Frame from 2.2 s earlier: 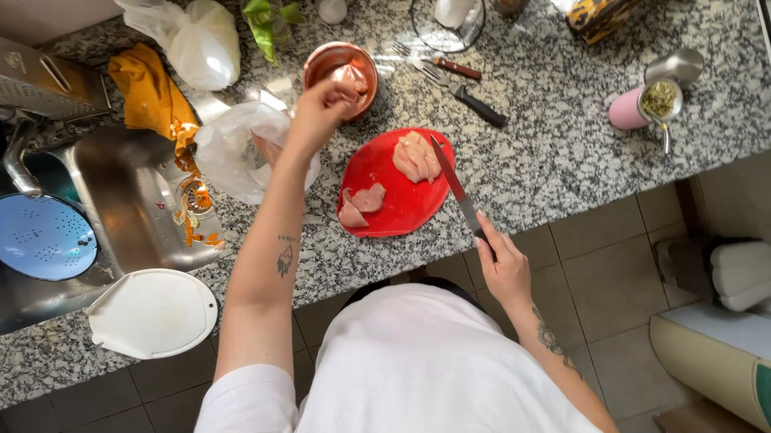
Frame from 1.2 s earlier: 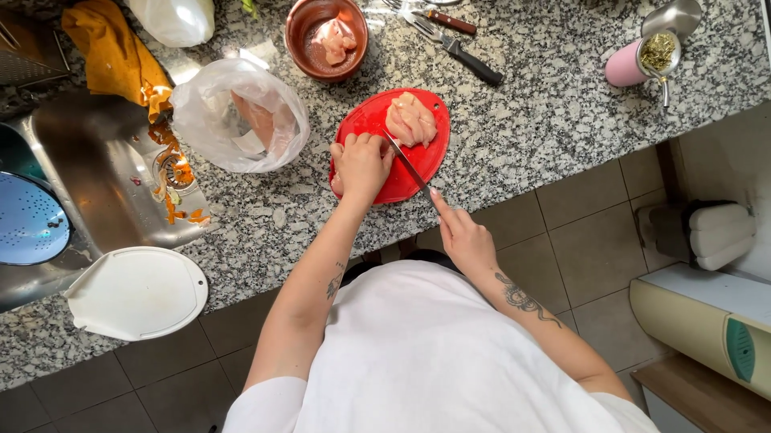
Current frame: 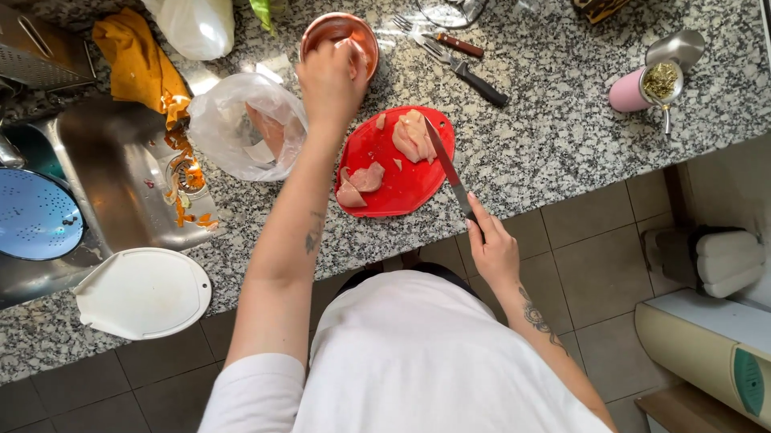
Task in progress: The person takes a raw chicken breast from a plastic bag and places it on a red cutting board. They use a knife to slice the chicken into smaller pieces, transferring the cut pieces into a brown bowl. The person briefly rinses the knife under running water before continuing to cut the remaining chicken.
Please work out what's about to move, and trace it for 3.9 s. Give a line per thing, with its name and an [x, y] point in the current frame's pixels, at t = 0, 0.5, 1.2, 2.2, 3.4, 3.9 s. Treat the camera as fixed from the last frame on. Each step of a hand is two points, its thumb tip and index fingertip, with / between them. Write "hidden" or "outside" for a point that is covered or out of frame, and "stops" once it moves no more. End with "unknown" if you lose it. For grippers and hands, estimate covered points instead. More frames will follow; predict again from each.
large kitchen knife with black handle: [452, 174] [451, 176] [435, 189] [393, 186] [406, 181] [411, 172]
raw chicken chunk: [367, 177] [367, 177] [367, 177] [371, 180] [371, 183] [383, 172]
left hand: [361, 61]/[353, 64] [384, 135]/[380, 129] [361, 145]/[358, 131] [378, 180]/[375, 174] [376, 182]/[373, 176] [386, 177]/[383, 170]
right hand: [470, 224]/[470, 198] [471, 227]/[469, 201] [459, 238]/[453, 213] [423, 232]/[408, 207] [432, 227]/[419, 201] [433, 218]/[425, 192]

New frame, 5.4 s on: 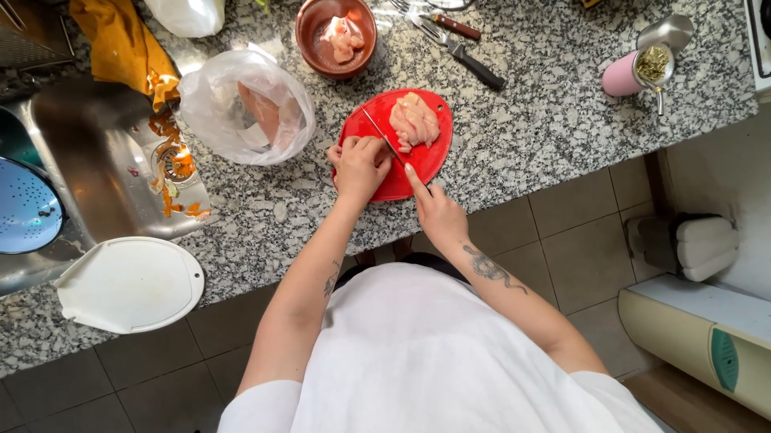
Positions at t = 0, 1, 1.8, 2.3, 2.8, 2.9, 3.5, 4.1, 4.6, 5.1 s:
large kitchen knife with black handle: [393, 149] [379, 137] [400, 156] [412, 149] [383, 137] [386, 140] [385, 146] [393, 155] [375, 142] [436, 162]
left hand: [386, 158]/[385, 148] [383, 159]/[380, 152] [389, 157]/[385, 150] [388, 164]/[385, 141] [384, 158]/[381, 148] [383, 158]/[380, 148] [378, 156]/[376, 147] [375, 162]/[371, 149] [376, 159]/[372, 152] [377, 151]/[374, 128]
right hand: [420, 197]/[405, 171] [407, 186]/[393, 158] [426, 204]/[412, 176] [433, 198]/[423, 170] [405, 183]/[394, 157] [413, 193]/[401, 166] [410, 194]/[399, 167] [421, 203]/[409, 176] [400, 191]/[389, 164] [462, 203]/[449, 176]

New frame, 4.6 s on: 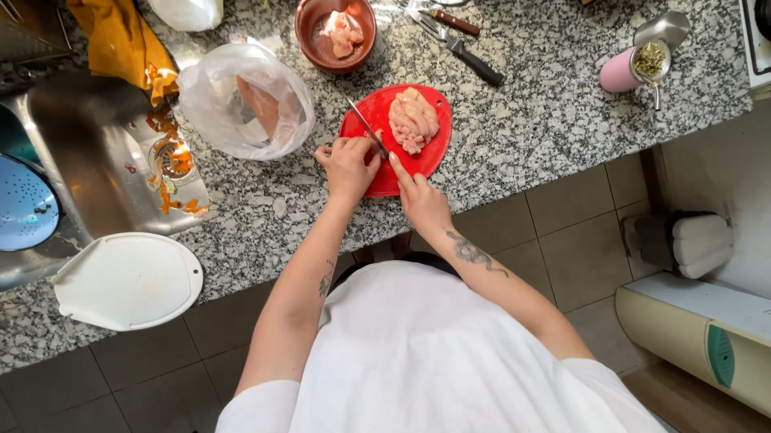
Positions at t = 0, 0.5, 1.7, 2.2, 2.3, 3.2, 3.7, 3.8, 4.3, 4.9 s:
large kitchen knife with black handle: [376, 137] [436, 157] [425, 174] [382, 48] [377, 48] [460, 151] [424, 151] [420, 152] [402, 130] [403, 141]
raw chicken chunk: [372, 152] [377, 140] [392, 145] [343, 39] [346, 30] stops
left hand: [376, 155]/[372, 147] [378, 147]/[374, 123] [396, 159]/[386, 136] [342, 56]/[331, 9] [335, 62]/[324, 18] [384, 160]/[379, 147] [399, 145]/[397, 139] [398, 147]/[396, 137] [397, 144]/[394, 135] [390, 147]/[388, 140]
right hand: [401, 186]/[390, 159] [463, 197]/[450, 171] [443, 197]/[436, 173] [409, 95]/[405, 66] [403, 93]/[395, 65] [472, 191]/[472, 161] [447, 203]/[436, 174] [445, 205]/[432, 175] [426, 183]/[412, 152] [430, 192]/[416, 162]

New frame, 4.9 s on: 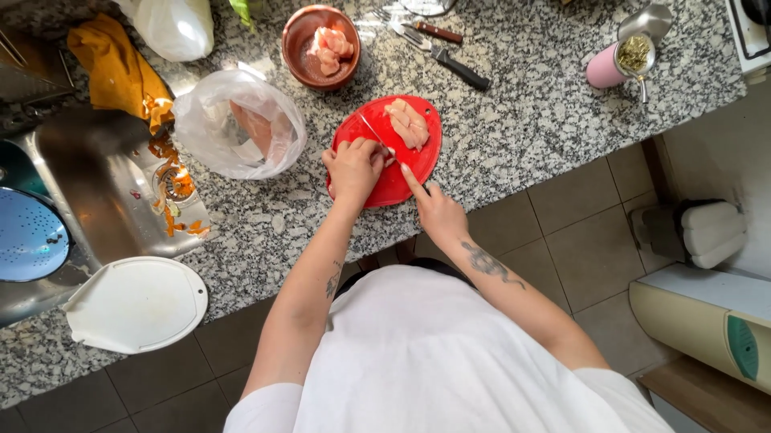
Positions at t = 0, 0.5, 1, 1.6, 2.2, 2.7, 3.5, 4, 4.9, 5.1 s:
large kitchen knife with black handle: [390, 152] [419, 150] [417, 157] [410, 166] [410, 166] [376, 141] [369, 144] [400, 151] [401, 157] [382, 166]
bunch of raw chicken slices: [379, 155] [365, 160] [349, 165] [349, 165] [377, 151] [377, 149] [368, 153] [376, 156] [371, 158] [368, 160]
left hand: [380, 158]/[377, 150] [390, 158]/[387, 146] [288, 168]/[285, 165] [163, 192]/[160, 170] [379, 161]/[378, 158] [381, 161]/[378, 155] [371, 159]/[370, 153] [382, 164]/[380, 151] [376, 167]/[371, 150] [370, 164]/[369, 158]
right hand: [420, 199]/[405, 171] [443, 196]/[432, 170] [442, 202]/[436, 176] [435, 208]/[426, 184] [435, 211]/[424, 186] [404, 186]/[389, 160] [400, 191]/[386, 165] [425, 199]/[413, 173] [424, 203]/[412, 175] [408, 209]/[395, 181]

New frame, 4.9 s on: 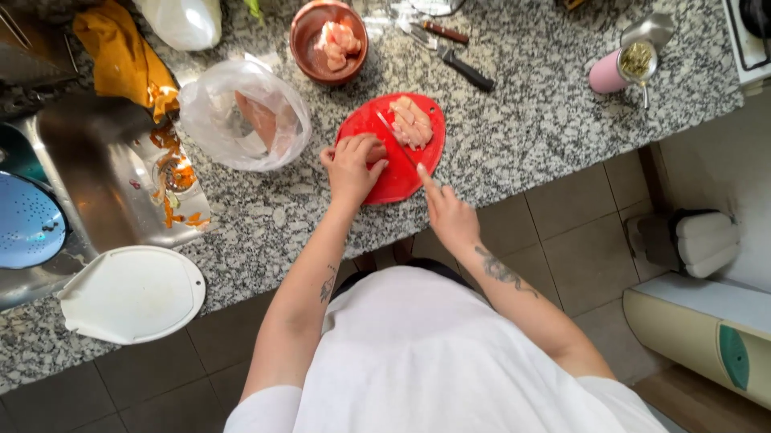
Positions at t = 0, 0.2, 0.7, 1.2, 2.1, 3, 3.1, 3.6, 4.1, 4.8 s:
large kitchen knife with black handle: [407, 152] [388, 160] [406, 161] [396, 152] [398, 158] [409, 147] [401, 147] [389, 161] [399, 167] [421, 165]
left hand: [381, 162]/[377, 145] [375, 159]/[375, 153] [377, 155]/[377, 153] [382, 156]/[379, 146] [389, 164]/[382, 151] [372, 159]/[369, 146] [374, 163]/[367, 142] [376, 158]/[368, 147] [372, 148]/[366, 138] [387, 172]/[372, 134]
right hand: [428, 199]/[418, 170] [412, 205]/[401, 176] [428, 208]/[418, 180] [421, 200]/[410, 172] [421, 204]/[410, 175] [430, 192]/[421, 164] [425, 195]/[414, 167] [417, 206]/[403, 177] [425, 213]/[413, 183] [449, 208]/[439, 183]

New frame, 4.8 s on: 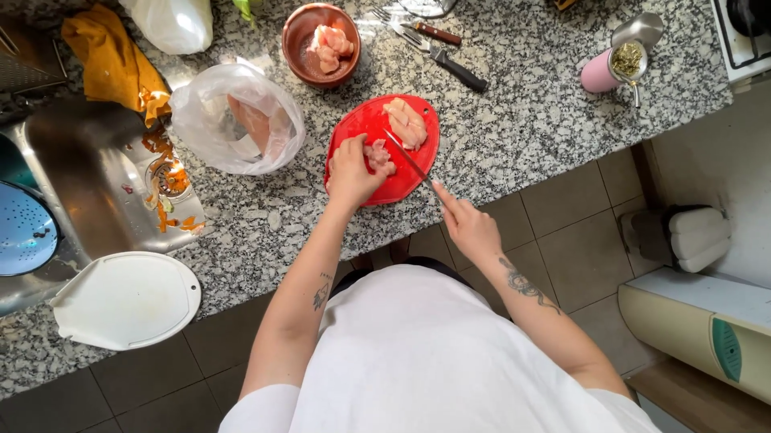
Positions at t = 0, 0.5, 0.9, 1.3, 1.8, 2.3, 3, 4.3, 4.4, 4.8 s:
large kitchen knife with black handle: [416, 167] [409, 188] [401, 176] [350, 53] [466, 108] [450, 165] [446, 165] [403, 158] [401, 144] [402, 154]
bunch of raw chicken slices: [378, 155] [376, 156] [370, 147] [323, 47] [331, 53] stops
raw chicken strip: hidden hidden hidden hidden [400, 119] [392, 145] [390, 149] [388, 141] stops
left hand: [382, 174]/[366, 137] [378, 170]/[366, 142] [376, 157]/[360, 139] [322, 68]/[303, 30] [369, 118]/[375, 99] [373, 165]/[371, 157] [386, 169]/[382, 164] [386, 152]/[384, 146] stops
right hand: [444, 209]/[433, 185] [428, 205]/[419, 181] [418, 193]/[411, 167] [384, 100]/[375, 72] [484, 159]/[478, 128] [462, 203]/[464, 188] [458, 206]/[458, 181] [429, 205]/[415, 177] [426, 190]/[412, 161] [425, 203]/[413, 172]

